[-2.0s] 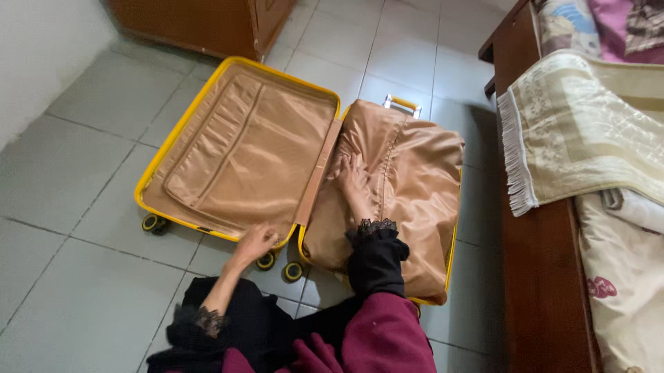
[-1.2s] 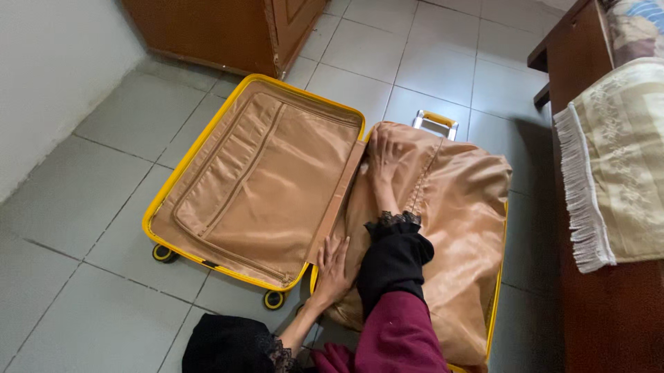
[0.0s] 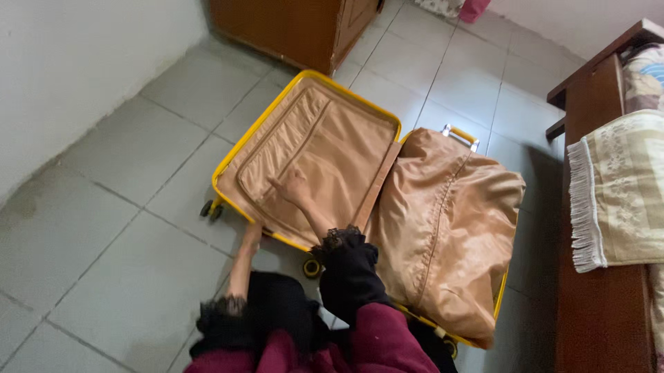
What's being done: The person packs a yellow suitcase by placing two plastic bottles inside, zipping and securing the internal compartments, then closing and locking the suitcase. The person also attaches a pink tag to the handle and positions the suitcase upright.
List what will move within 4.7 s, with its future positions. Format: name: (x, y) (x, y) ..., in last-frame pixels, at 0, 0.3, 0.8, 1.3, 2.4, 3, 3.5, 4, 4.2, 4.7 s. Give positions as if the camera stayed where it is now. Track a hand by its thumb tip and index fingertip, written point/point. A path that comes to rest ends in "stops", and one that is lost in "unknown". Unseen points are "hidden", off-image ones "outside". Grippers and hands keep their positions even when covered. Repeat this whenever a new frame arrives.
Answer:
yellow hard-shell suitcase: (368, 202) (375, 204) (381, 204) (493, 237) (456, 208) (467, 206) (450, 212) (386, 207) (371, 204) (368, 200)
left hand: (264, 214)/(270, 216) (280, 225)/(273, 218) (328, 250)/(282, 233) (394, 332)/(352, 293) (372, 229)/(351, 208) (352, 221)/(356, 187) (370, 250)/(342, 209) (287, 237)/(249, 212) (275, 225)/(264, 206) (252, 198)/(255, 199)
right hand: (267, 186)/(283, 166) (241, 138)/(263, 150) (321, 148)/(319, 141) (569, 292)/(546, 275) (479, 282)/(464, 283) (472, 284)/(457, 272) (440, 196)/(426, 198) (336, 217)/(331, 215) (393, 306)/(388, 308) (398, 321)/(385, 318)

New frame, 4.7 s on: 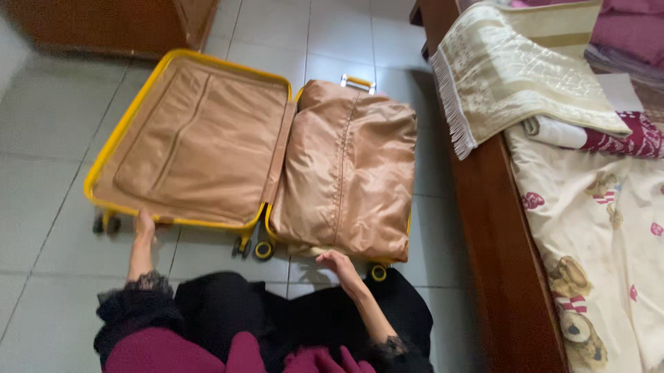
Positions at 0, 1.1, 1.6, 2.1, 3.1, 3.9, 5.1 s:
yellow hard-shell suitcase: (272, 157) (267, 166) (270, 183) (258, 181) stops
left hand: (144, 198)/(152, 198) (303, 258)/(297, 228) (276, 273)/(271, 248) (242, 292)/(243, 289) (272, 201)/(275, 195) (278, 204)/(281, 200) (289, 194)/(289, 201)
right hand: (327, 251)/(317, 254) (389, 228)/(400, 226) (371, 258)/(380, 256) (359, 145)/(376, 124) (362, 121)/(374, 122) (346, 135)/(346, 130) (341, 185)/(338, 181)

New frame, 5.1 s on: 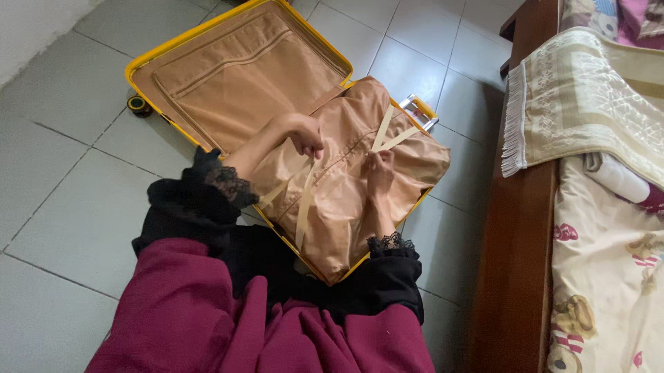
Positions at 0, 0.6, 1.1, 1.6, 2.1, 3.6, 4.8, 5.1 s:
left hand: (321, 151)/(318, 158) (321, 166)/(329, 158) (322, 168)/(319, 160) (348, 166)/(348, 164) (348, 168)/(347, 166) (342, 158)/(341, 153) (173, 110)/(151, 104) (184, 112)/(166, 97)
right hand: (371, 158)/(369, 153) (370, 163)/(373, 158) (373, 164)/(373, 159) (372, 167)/(375, 162) (369, 166)/(369, 165) (366, 168)/(366, 164) (297, 132)/(316, 114) (298, 123)/(315, 113)

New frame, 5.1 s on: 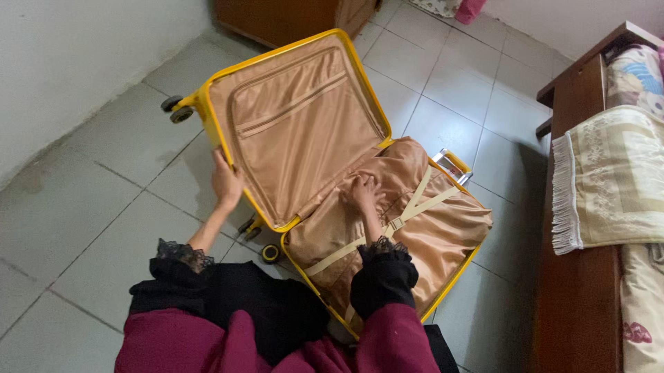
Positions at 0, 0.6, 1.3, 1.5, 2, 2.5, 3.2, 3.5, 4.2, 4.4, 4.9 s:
yellow hard-shell suitcase: (337, 181) (337, 187) (381, 212) (392, 198) (421, 195) (409, 190) (415, 193) (413, 187) (423, 176) stops
left hand: (238, 167)/(223, 152) (272, 205)/(244, 177) (331, 273)/(297, 244) (333, 244)/(304, 214) (314, 164)/(317, 159) (324, 158)/(324, 149) (346, 145)/(334, 129) (342, 152)/(327, 140) (345, 224)/(343, 207) (355, 215)/(352, 203) (345, 241)/(345, 237)
right hand: (341, 182)/(358, 172) (323, 48)/(322, 71) (456, 196)/(450, 186) (462, 192)/(457, 182) (453, 264)/(443, 255) (393, 189)/(421, 175) (391, 222)/(427, 218) (402, 225)/(433, 213) (363, 204)/(383, 180) stops

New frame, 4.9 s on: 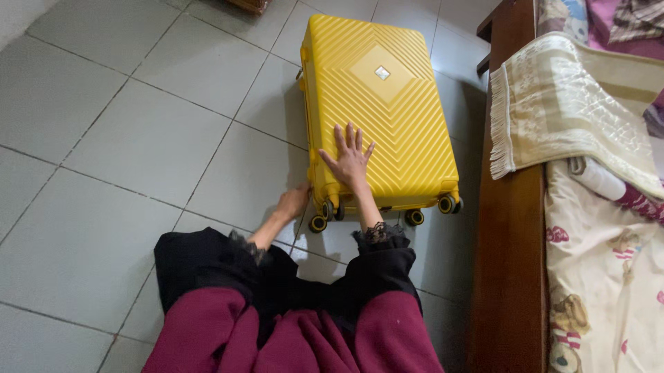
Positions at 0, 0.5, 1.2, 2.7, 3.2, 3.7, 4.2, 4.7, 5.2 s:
yellow hard-shell suitcase: (379, 112) (374, 107) (362, 88) (364, 96) (353, 107) (346, 102) (331, 98) (312, 98) (309, 97)
left hand: (307, 191)/(307, 188) (301, 191)/(300, 188) (276, 157)/(275, 155) (326, 149)/(329, 126) (313, 151)/(302, 122) (321, 175)/(322, 144) (240, 136)/(243, 103) (294, 132)/(284, 107) (296, 105)/(288, 81)
right hand: (320, 151)/(338, 125) (325, 187)/(337, 161) (289, 134)/(301, 111) (375, 208)/(370, 208) (342, 196)/(342, 194) (393, 149)/(402, 117) (356, 151)/(365, 146) (389, 144)/(402, 140) (338, 170)/(364, 156)

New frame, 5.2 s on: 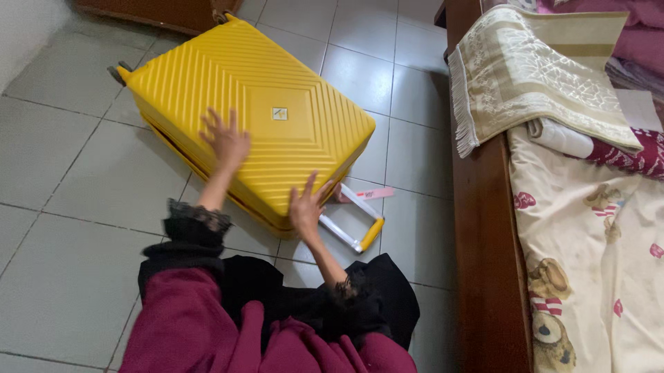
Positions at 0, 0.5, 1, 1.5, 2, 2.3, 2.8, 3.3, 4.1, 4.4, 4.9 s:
yellow hard-shell suitcase: (252, 122) (241, 125) (230, 128) (225, 114) (230, 113) (237, 109) (238, 118) (243, 115) (260, 113) (257, 120) (270, 123)
left hand: (245, 131)/(232, 110) (267, 154)/(254, 131) (227, 161)/(222, 137) (258, 144)/(249, 117) (252, 143)/(247, 115) (251, 141)/(247, 115) (246, 198)/(250, 157) (232, 210)/(216, 159) (311, 187)/(278, 151) (277, 218)/(278, 178) (344, 204)/(343, 167)
right hand: (293, 189)/(318, 171) (309, 149)/(330, 128) (277, 175)/(300, 157) (322, 139)/(329, 132) (305, 129)/(298, 127) (314, 158)/(310, 149) (322, 189)/(318, 186) (320, 210)/(317, 205) (293, 223)/(297, 211) (295, 233)/(286, 223) (344, 227)/(343, 219)

